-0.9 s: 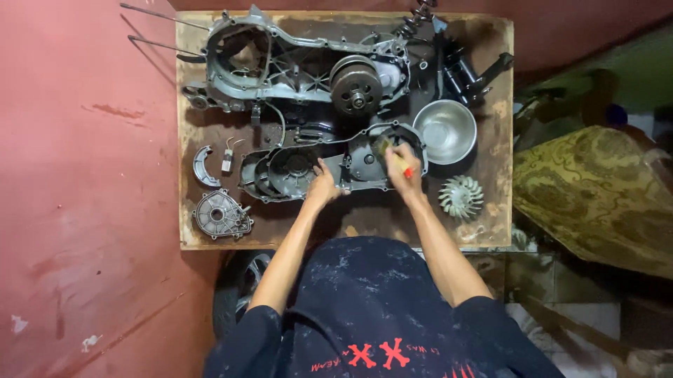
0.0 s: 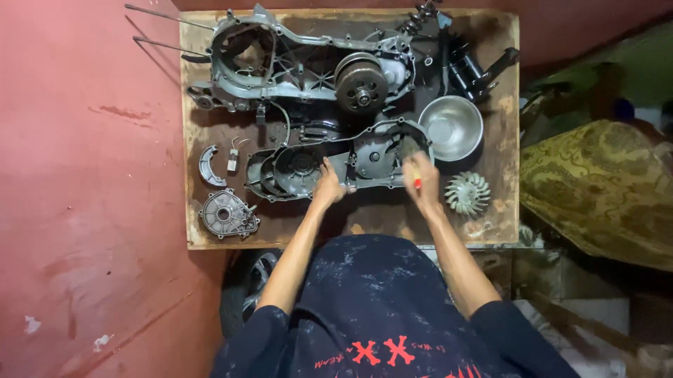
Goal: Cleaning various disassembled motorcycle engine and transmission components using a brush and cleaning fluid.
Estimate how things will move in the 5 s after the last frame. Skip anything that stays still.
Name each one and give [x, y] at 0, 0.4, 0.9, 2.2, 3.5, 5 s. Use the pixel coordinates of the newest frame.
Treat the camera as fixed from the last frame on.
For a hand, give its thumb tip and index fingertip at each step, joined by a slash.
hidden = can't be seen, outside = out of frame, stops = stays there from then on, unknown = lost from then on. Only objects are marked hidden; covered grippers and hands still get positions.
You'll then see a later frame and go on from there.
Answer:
yellow brush with red-tipped handle: [413, 170] [415, 183] [403, 177] [385, 161] [293, 167] [302, 170]
left hand: [354, 190]/[321, 156] [355, 191]/[321, 157] [355, 191]/[322, 156] [353, 191]/[321, 155] [296, 185]/[261, 145] [303, 190]/[264, 149]
right hand: [413, 159]/[414, 159] [411, 172]/[404, 170] [403, 172]/[400, 164] [378, 149]/[383, 152] [288, 162]/[288, 159] [299, 172]/[297, 168]

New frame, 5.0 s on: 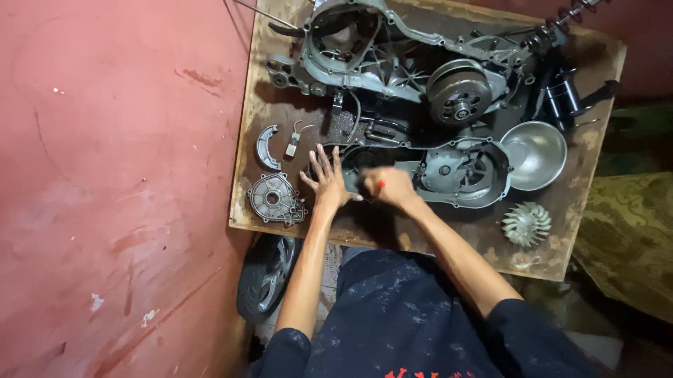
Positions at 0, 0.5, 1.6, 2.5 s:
yellow brush with red-tipped handle: [370, 181] [364, 190] [368, 188] [407, 186]
right hand: [367, 182]/[364, 177] [369, 181]/[361, 169] [361, 178]/[361, 175] [397, 188]/[392, 189]

